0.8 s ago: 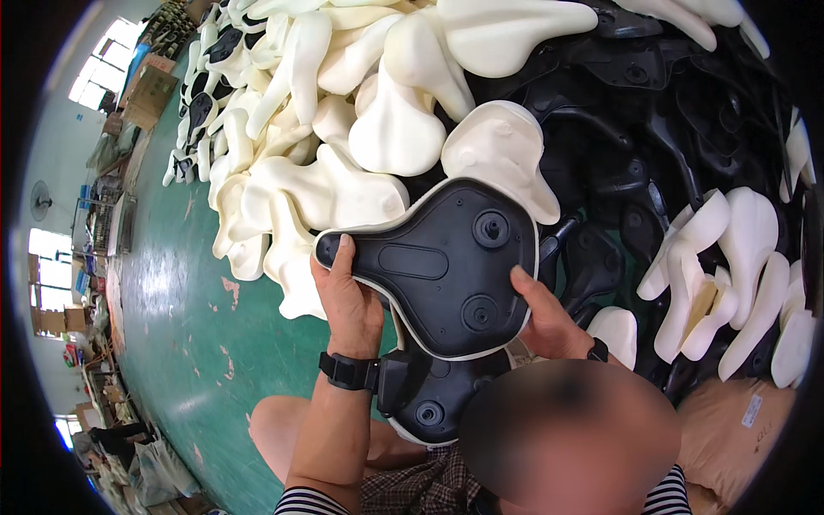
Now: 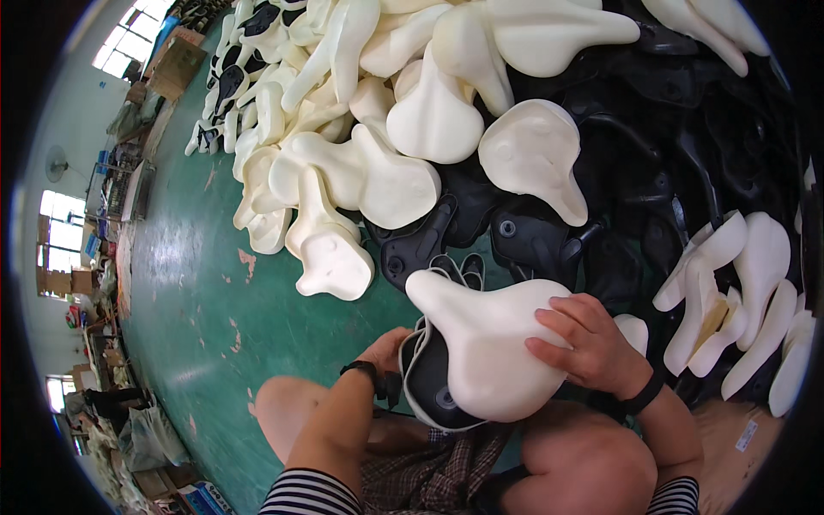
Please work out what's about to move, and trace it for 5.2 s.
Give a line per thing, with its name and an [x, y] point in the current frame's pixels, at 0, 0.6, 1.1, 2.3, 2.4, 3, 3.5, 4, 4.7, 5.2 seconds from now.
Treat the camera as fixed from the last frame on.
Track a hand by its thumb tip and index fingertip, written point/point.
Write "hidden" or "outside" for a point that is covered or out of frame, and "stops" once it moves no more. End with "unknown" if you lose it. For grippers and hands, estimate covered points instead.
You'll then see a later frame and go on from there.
white foam saddle with black base: [496, 345] [565, 283] [487, 224] hidden hidden hidden hidden hidden hidden hidden
stack of black and white saddles: [435, 384] [495, 327] [457, 336] hidden hidden hidden hidden hidden hidden hidden
white foam saddle pad: [631, 333] hidden hidden [601, 350] [604, 350] [561, 252] [518, 278] [515, 275] [515, 275] [519, 282]
left hand: [414, 326]/[431, 337] [447, 330]/[461, 342] [403, 354]/[437, 347] [529, 292]/[527, 289] [543, 331]/[541, 320] [475, 240]/[472, 239] [474, 290]/[466, 266] [466, 320]/[459, 307] [470, 308]/[466, 301] [485, 309]/[480, 302]
right hand: [556, 359]/[531, 345] [606, 312]/[608, 281] [556, 262]/[549, 205] [622, 341]/[634, 319] [631, 339]/[648, 312] [594, 305]/[586, 298] [600, 389]/[614, 371] [539, 409]/[534, 395] [653, 468]/[653, 464] [601, 310]/[598, 322]

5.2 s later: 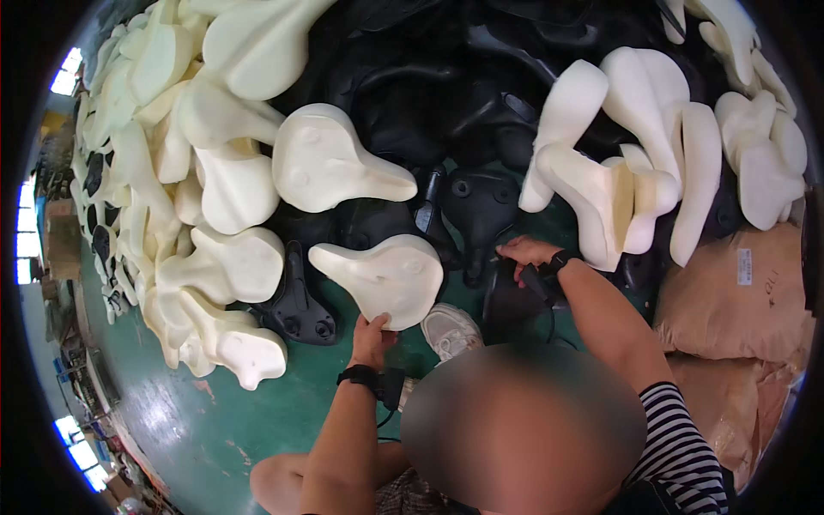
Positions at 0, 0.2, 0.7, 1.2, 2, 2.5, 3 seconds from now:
white foam saddle pad: [386, 279] [376, 281] [385, 288] [385, 288] [385, 288] [377, 289] [357, 307]
left hand: [385, 316]/[381, 310] [368, 322]/[366, 312] [335, 359]/[327, 344] [358, 367]/[347, 349] [332, 352]/[327, 342] [363, 320]/[358, 316] [344, 327]/[337, 320]
right hand: [495, 245]/[504, 256] [514, 290]/[537, 294] [602, 433]/[608, 436] [557, 480]/[550, 480] [617, 395]/[616, 393] [499, 261]/[502, 266] [544, 315]/[551, 304]

